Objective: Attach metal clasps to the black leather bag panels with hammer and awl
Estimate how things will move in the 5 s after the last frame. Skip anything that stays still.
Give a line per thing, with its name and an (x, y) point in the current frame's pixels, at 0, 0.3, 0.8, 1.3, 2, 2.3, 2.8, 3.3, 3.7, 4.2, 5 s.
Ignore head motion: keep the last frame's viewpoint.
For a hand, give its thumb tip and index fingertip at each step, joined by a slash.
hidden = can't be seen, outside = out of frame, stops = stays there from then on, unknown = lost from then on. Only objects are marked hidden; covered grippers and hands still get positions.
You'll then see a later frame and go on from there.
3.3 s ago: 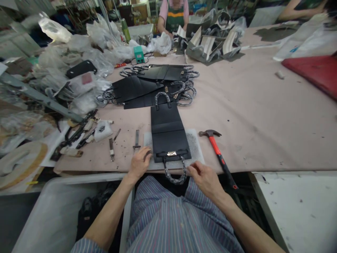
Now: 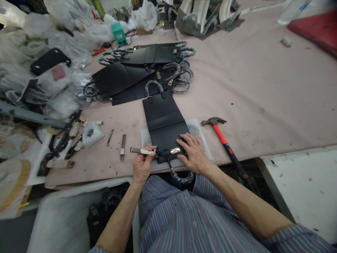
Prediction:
red and black claw hammer: (224, 143) (224, 143) (224, 143) (224, 143) (224, 143) (224, 141) (226, 135) hidden (225, 130) (222, 132) (227, 135)
metal punch with crossbar tip: (143, 151) (145, 152) (149, 151) (149, 154) (158, 151) (155, 151) (159, 148) (159, 146) (159, 151) stops
left hand: (153, 152)/(153, 151) (155, 153)/(153, 151) (157, 152)/(157, 151) (158, 154)/(157, 153) (161, 154)/(162, 153) (160, 154)/(161, 153) (161, 155)/(163, 152) stops
right hand: (178, 155)/(177, 141) (178, 155)/(177, 140) (178, 155)/(177, 141) (179, 155)/(177, 141) (191, 148)/(190, 137) (219, 144)/(225, 137) (223, 134)/(219, 143) (273, 166)/(224, 160) (225, 136)/(231, 145) (222, 135)/(225, 144) (224, 136)/(224, 138)

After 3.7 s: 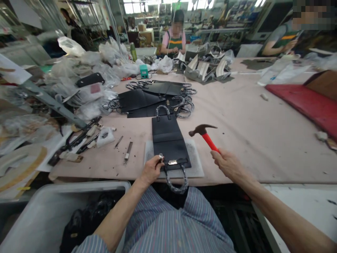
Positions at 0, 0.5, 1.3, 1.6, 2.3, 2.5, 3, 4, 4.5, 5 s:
red and black claw hammer: (215, 149) (212, 149) (219, 158) (218, 164) stops
metal punch with crossbar tip: (161, 158) (160, 158) (161, 158) (159, 158) (147, 153) (147, 154) (174, 154) (181, 158) stops
left hand: (162, 163)/(165, 159) (162, 162)/(164, 160) (163, 162)/(165, 158) (162, 162)/(163, 161) (154, 155)/(154, 155) (156, 155)/(154, 154) (182, 157)/(181, 155) (187, 159)/(187, 157) stops
right hand: (213, 152)/(218, 160) (210, 149)/(213, 157) (215, 157)/(216, 159) (183, 165)/(180, 154) (180, 166)/(178, 155) (181, 165)/(180, 154) (190, 163)/(188, 155) stops

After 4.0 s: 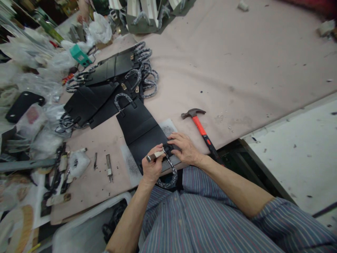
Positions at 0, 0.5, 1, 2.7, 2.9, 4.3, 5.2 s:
red and black claw hammer: (204, 134) (204, 134) (204, 134) (195, 138) (218, 141) (203, 135) (203, 135)
metal punch with crossbar tip: (156, 155) (156, 154) (154, 157) (163, 147) (166, 145) (117, 148) (117, 160)
left hand: (164, 153)/(163, 150) (163, 152)/(163, 150) (163, 154)/(163, 152) (165, 153)/(166, 150) (165, 152)/(167, 151) (122, 147)/(125, 150) (118, 171)/(120, 170)
right hand: (173, 151)/(166, 144) (173, 151)/(166, 144) (172, 151)/(166, 144) (190, 153)/(204, 160) (202, 160)/(203, 160) (170, 155)/(160, 145) (160, 160)/(154, 154)

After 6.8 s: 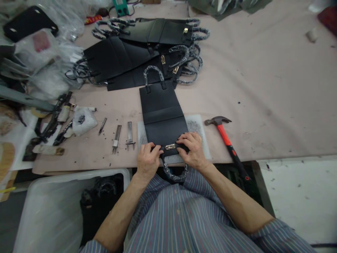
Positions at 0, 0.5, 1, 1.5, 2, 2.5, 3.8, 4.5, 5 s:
flat two-pronged metal punch: (117, 138) (117, 138) (117, 138) (117, 138) (117, 138) (117, 138) (117, 136) (145, 136) (155, 145)
left hand: (161, 150)/(161, 147) (163, 151)/(161, 147) (165, 149)/(164, 150) (153, 157)/(161, 161) (154, 157)/(163, 158) (153, 157)/(163, 158) (119, 137)/(114, 137) (155, 141)/(150, 137) (164, 147)/(159, 144)
right hand: (178, 148)/(177, 144) (179, 149)/(178, 145) (185, 145)/(181, 142) (189, 143)/(184, 141) (192, 149)/(187, 156) (196, 151)/(189, 160) (182, 151)/(178, 149) stops

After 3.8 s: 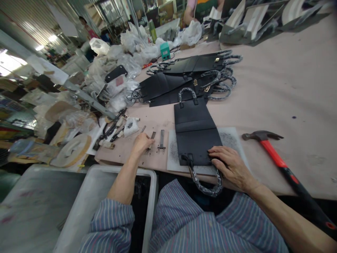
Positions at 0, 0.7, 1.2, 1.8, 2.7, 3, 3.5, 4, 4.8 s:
red and black claw hammer: (280, 163) (280, 163) (280, 163) (280, 163) (280, 163) (280, 159) (288, 149) outside (282, 165)
flat two-pronged metal punch: (152, 139) (178, 137) (185, 148) (188, 150) (195, 150) (197, 150) (199, 149) (199, 148) (198, 151)
left hand: (154, 140)/(150, 140) (186, 143)/(181, 140) (195, 151)/(189, 148) (196, 153)/(193, 150) (200, 155)/(201, 153) stops
right hand: (214, 160)/(209, 157) (214, 159)/(210, 156) (214, 159)/(210, 156) (214, 159)/(210, 155) (224, 156)/(220, 152) (269, 159)/(274, 153) (286, 152)/(278, 162) (329, 170)/(307, 179) (239, 155)/(237, 142)

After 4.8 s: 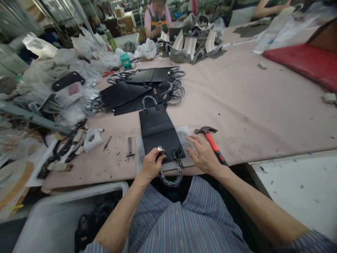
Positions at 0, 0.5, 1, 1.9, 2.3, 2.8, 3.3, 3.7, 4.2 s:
red and black claw hammer: (215, 149) (215, 149) (215, 149) (215, 149) (215, 149) (215, 147) (217, 129) (250, 109) (213, 142)
flat two-pronged metal punch: (160, 151) (160, 165) (146, 148) (157, 153) (163, 152) (163, 148) (165, 146) (165, 146) (167, 149)
left hand: (163, 155)/(165, 153) (164, 157)/(165, 156) (156, 150)/(155, 149) (164, 154)/(164, 152) (166, 153)/(168, 151) stops
right hand: (189, 148)/(186, 138) (176, 153)/(171, 146) (176, 153)/(171, 146) (175, 153)/(171, 146) (175, 153)/(171, 146) (210, 150)/(212, 145) (211, 135)/(209, 143) (222, 130)/(219, 140) (211, 142)/(215, 151)

